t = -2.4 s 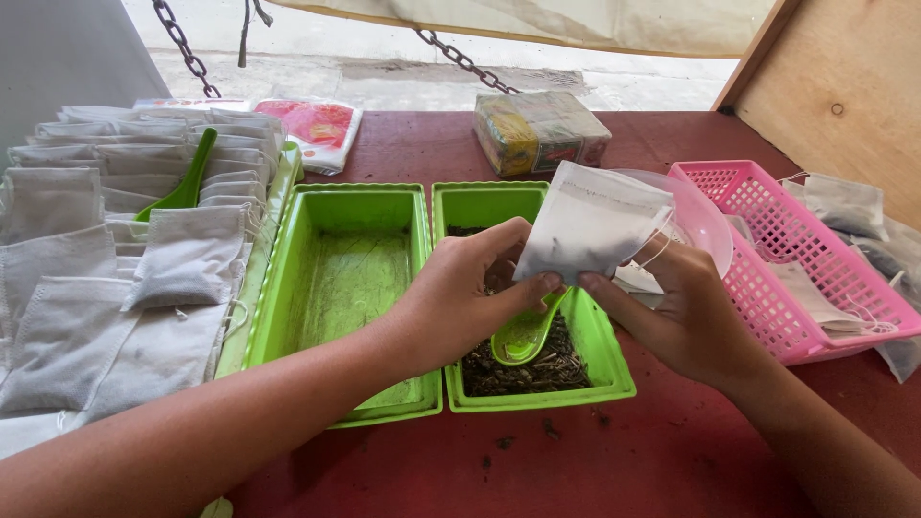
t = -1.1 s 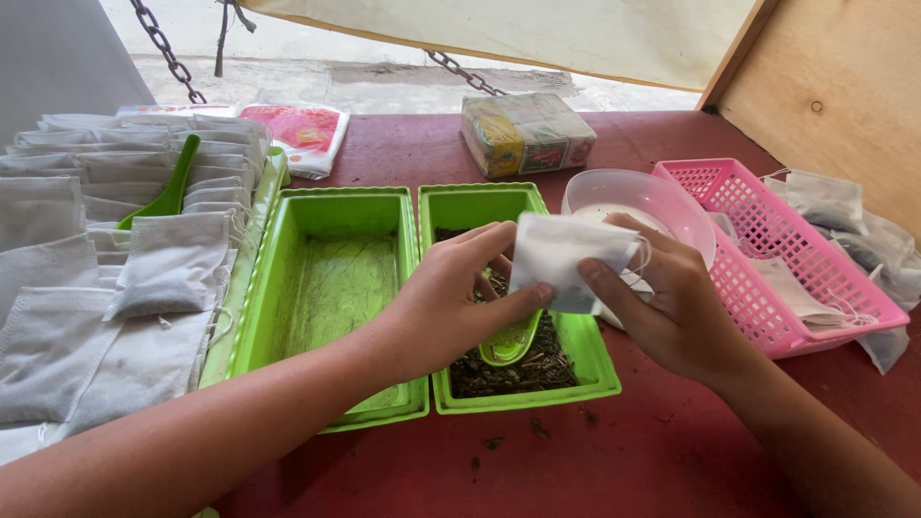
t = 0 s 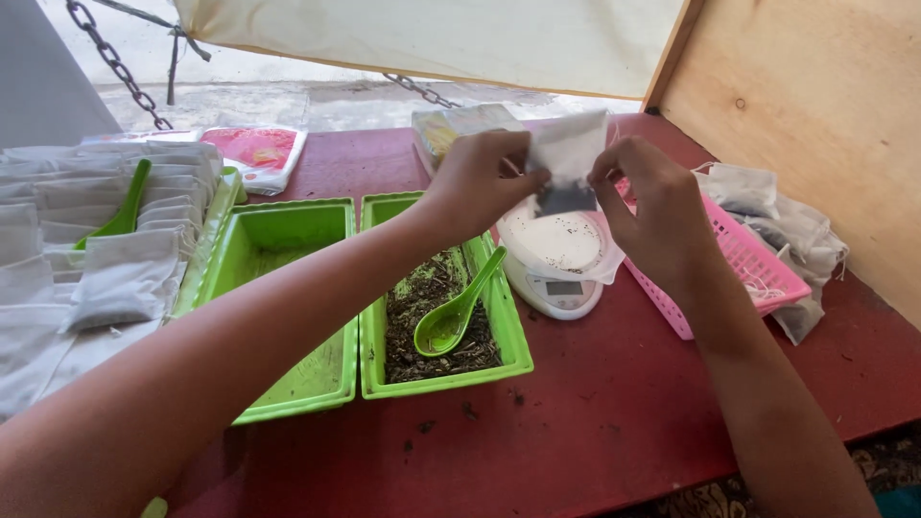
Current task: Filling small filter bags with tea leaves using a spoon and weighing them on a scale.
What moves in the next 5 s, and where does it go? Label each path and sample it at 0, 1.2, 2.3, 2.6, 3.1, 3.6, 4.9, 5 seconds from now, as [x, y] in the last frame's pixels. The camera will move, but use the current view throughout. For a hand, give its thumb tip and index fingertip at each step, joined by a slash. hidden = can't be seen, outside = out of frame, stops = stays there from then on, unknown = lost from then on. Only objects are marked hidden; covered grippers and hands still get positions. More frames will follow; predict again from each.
white filter bag filled with tea: [567, 164] [559, 215] [552, 216] stops
left hand: [555, 180]/[535, 177] [530, 187]/[542, 191] [530, 215]/[523, 233] [529, 205]/[527, 220] [525, 197]/[526, 218] [525, 197]/[526, 217] [526, 201]/[524, 226] [526, 206]/[522, 229]
right hand: [593, 175]/[595, 176] [599, 202]/[605, 200] [561, 207]/[577, 226] [573, 189]/[590, 208] [574, 191]/[585, 212] [568, 201]/[577, 219] [564, 209]/[577, 225] [561, 207]/[577, 229]

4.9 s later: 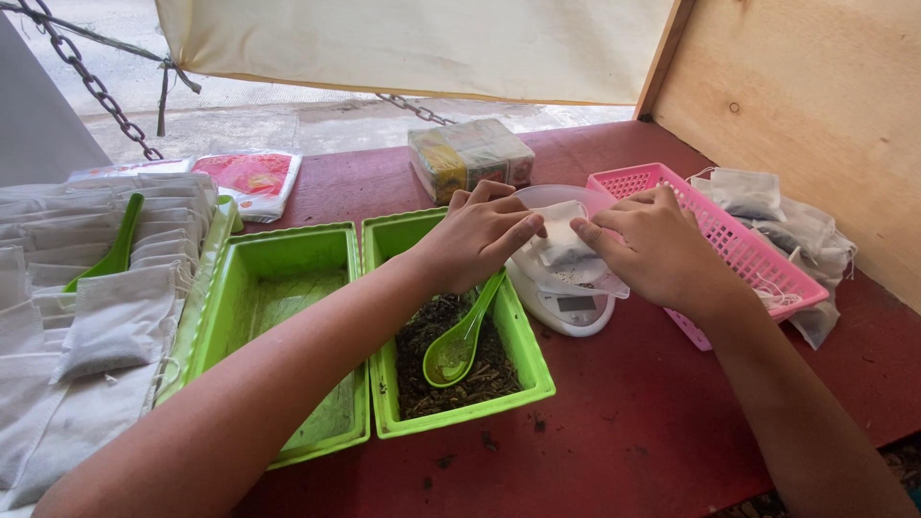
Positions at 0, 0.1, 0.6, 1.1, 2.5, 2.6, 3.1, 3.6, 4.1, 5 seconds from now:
white filter bag filled with tea: [561, 236] [560, 236] [555, 187] [434, 254] outside outside hidden hidden hidden hidden
left hand: [538, 220]/[535, 244] [539, 225]/[533, 247] [538, 185]/[521, 169] [426, 242]/[424, 225] [26, 382]/[22, 344] [28, 390]/[46, 367] [186, 184]/[158, 177] [675, 197]/[658, 198] [690, 258]/[701, 228] [658, 152]/[652, 162]
right hand: [575, 225]/[588, 240] [573, 224]/[588, 244] [591, 192]/[579, 173] [462, 271]/[431, 256] [151, 255]/[159, 228] [246, 212]/[244, 195] [673, 158]/[674, 141] [664, 220]/[702, 246] [709, 161]/[725, 160] [797, 115]/[801, 120]

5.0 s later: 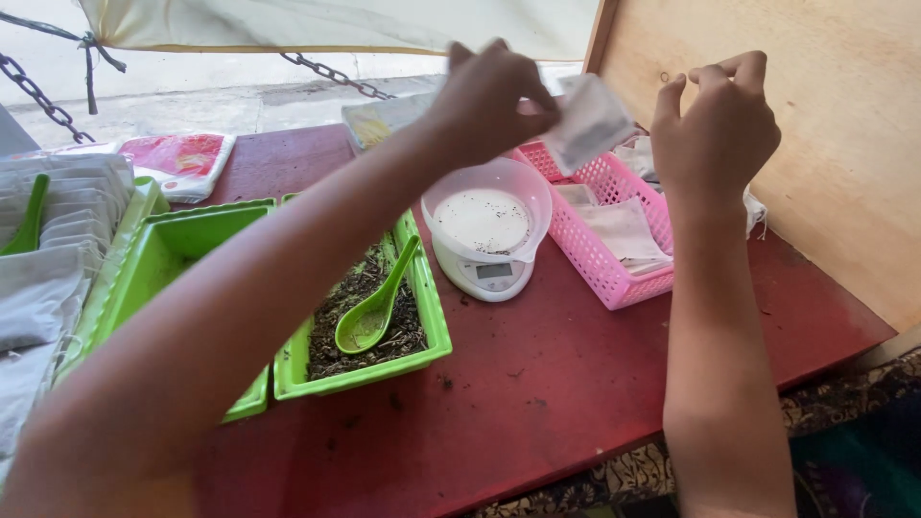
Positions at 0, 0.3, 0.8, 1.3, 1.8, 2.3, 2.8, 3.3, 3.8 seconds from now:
empty white filter bag: [587, 124] [392, 177] [320, 208] [323, 212] [320, 200] [321, 217] [333, 213] [336, 217] [304, 213]
left hand: [555, 118]/[551, 128] [373, 163]/[361, 148] [306, 219]/[284, 210] [312, 208]/[291, 197] [319, 224]/[295, 162] [324, 222]/[318, 214] [303, 246]/[285, 148] [329, 240]/[349, 194] [318, 219]/[295, 223]
right hand: [684, 79]/[690, 84] [589, 79]/[606, 51] [392, 202]/[380, 158] [366, 232]/[371, 208] [371, 229]/[367, 205] [361, 238]/[362, 220] [379, 209]/[370, 206] [391, 196]/[377, 193] [384, 270]/[382, 265]

